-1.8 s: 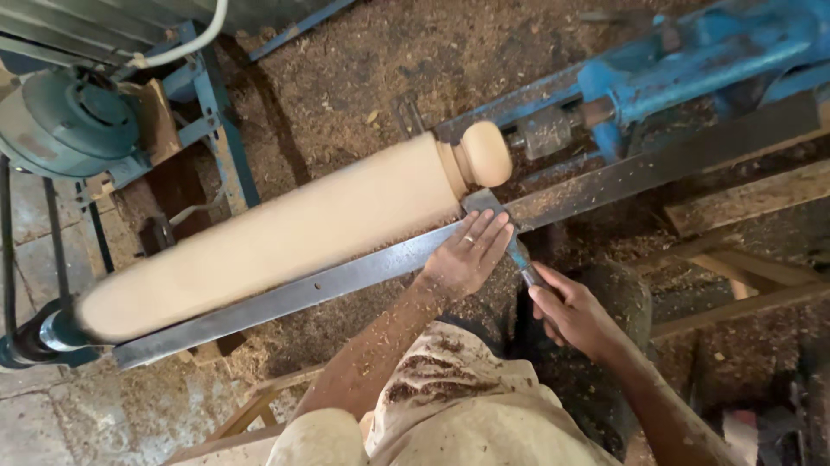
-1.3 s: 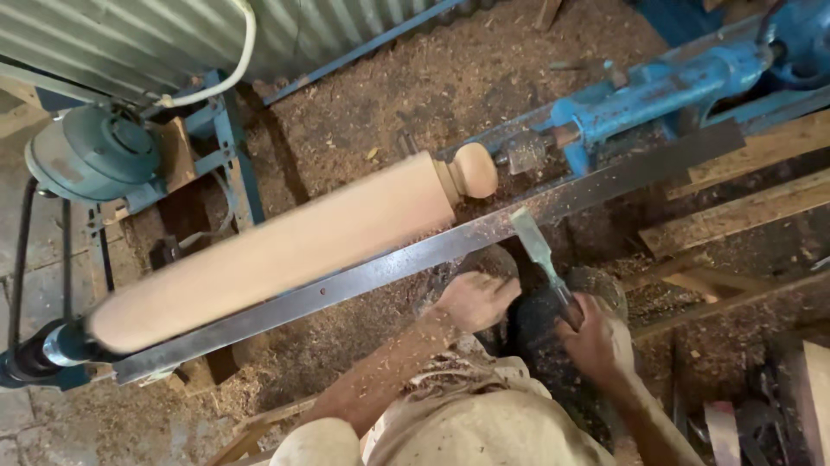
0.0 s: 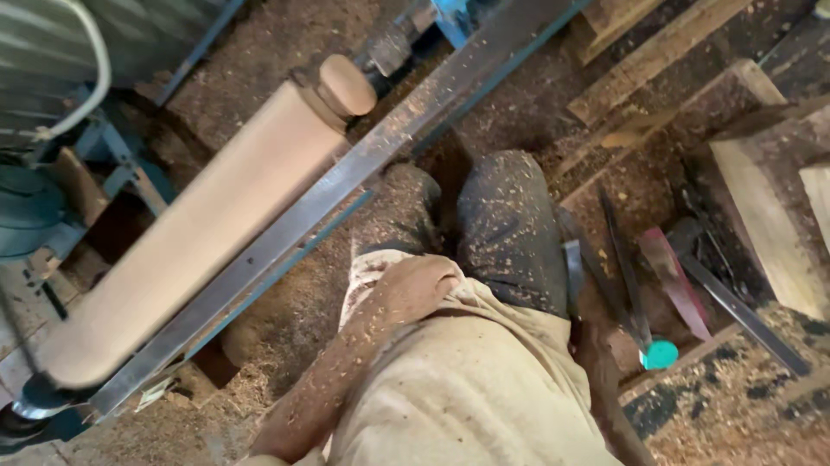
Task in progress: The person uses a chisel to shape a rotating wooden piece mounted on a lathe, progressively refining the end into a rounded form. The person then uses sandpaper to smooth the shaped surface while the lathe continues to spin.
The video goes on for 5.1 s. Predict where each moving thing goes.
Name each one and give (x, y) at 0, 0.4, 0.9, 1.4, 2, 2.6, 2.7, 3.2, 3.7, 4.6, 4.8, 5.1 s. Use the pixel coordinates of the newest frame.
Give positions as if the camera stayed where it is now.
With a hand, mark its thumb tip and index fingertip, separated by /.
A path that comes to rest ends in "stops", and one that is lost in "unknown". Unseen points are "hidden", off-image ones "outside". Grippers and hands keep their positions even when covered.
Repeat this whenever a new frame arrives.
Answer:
flat steel chisel: (576, 300) (561, 327) (555, 321) (561, 302) stops
reddish sandpaper strip: (674, 282) (674, 282) (674, 282) (657, 302) (464, 162) (361, 163) (359, 161) (362, 161) (360, 160) (353, 145) (347, 149) (348, 150)
left hand: (450, 280)/(455, 282) (443, 310)/(435, 304) (439, 314)/(432, 300) (436, 319)/(432, 303) (444, 157)/(435, 138) (330, 145)/(328, 125) (329, 147)/(325, 124) (337, 131)/(331, 126) (342, 135)/(333, 124) (343, 125)/(344, 123) (334, 130)/(331, 135) (331, 139)/(320, 136)
right hand: (561, 329)/(576, 314) (558, 361)/(564, 352) (542, 346)/(553, 329) (635, 318)/(661, 313) (457, 172)/(470, 156) (347, 152)/(360, 163) (345, 155)/(359, 162) (350, 160)/(364, 165) (346, 153)/(360, 158) (352, 152)/(357, 147) (358, 160)/(355, 146) (358, 159)/(350, 143)

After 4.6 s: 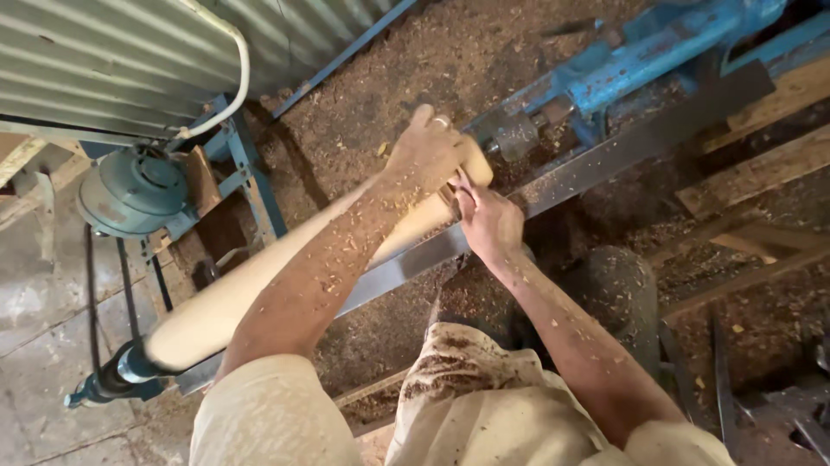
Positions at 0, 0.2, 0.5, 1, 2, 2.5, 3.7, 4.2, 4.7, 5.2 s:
reddish sandpaper strip: (464, 189) (459, 193) (462, 195) (462, 201) (461, 210) (463, 190) (487, 171) (460, 190) (472, 182) (485, 190)
left hand: (459, 168)/(460, 165) (451, 173)/(446, 176) (449, 184)/(437, 178) (453, 188)/(447, 183) (436, 126)/(435, 136) (449, 179)/(444, 177) (474, 167)/(447, 155) (457, 171)/(452, 145) (466, 169)/(451, 147) (456, 171)/(457, 153)
right hand: (461, 196)/(467, 191) (466, 205)/(467, 192) (467, 204)/(463, 187) (464, 204)/(461, 193) (457, 195)/(471, 197) (464, 198)/(464, 178) (488, 192)/(486, 167) (470, 215)/(462, 180) (472, 192)/(468, 179) (472, 188)/(486, 187)

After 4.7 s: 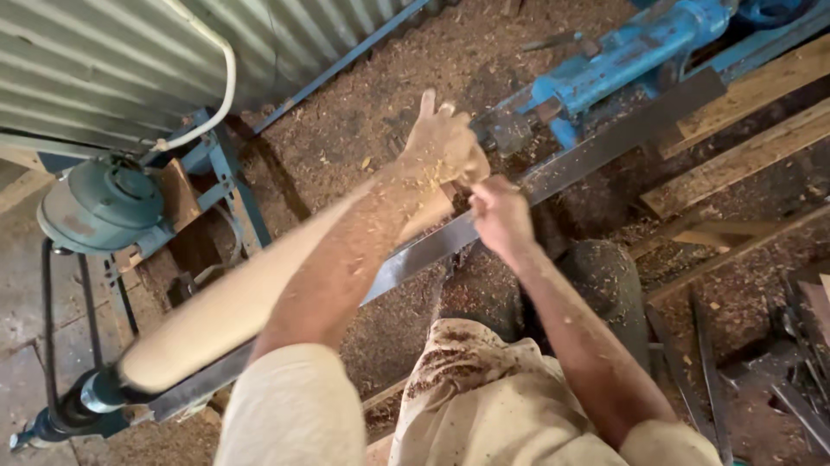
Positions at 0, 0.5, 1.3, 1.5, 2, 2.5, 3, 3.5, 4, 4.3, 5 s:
reddish sandpaper strip: (475, 192) (485, 198) (490, 214) (490, 213) (492, 209) (488, 182) (482, 190) (476, 193) (483, 176) (483, 175) (477, 193)
left hand: (472, 177)/(457, 158) (460, 180)/(461, 164) (464, 181)/(471, 158) (470, 175)/(476, 155) (481, 157)/(482, 146) (472, 177)/(466, 176) (472, 180)/(469, 177) (474, 180)/(464, 142) (470, 174)/(460, 168) (477, 159)/(463, 157) (472, 178)/(463, 140)
right hand: (477, 199)/(473, 187) (478, 196)/(491, 193) (481, 199)/(492, 203) (479, 201)/(486, 203) (483, 195)/(491, 202) (488, 195)/(486, 173) (486, 212)/(490, 177) (480, 219)/(488, 181) (484, 199)/(483, 175) (485, 192)/(484, 171) (483, 219)/(485, 182)

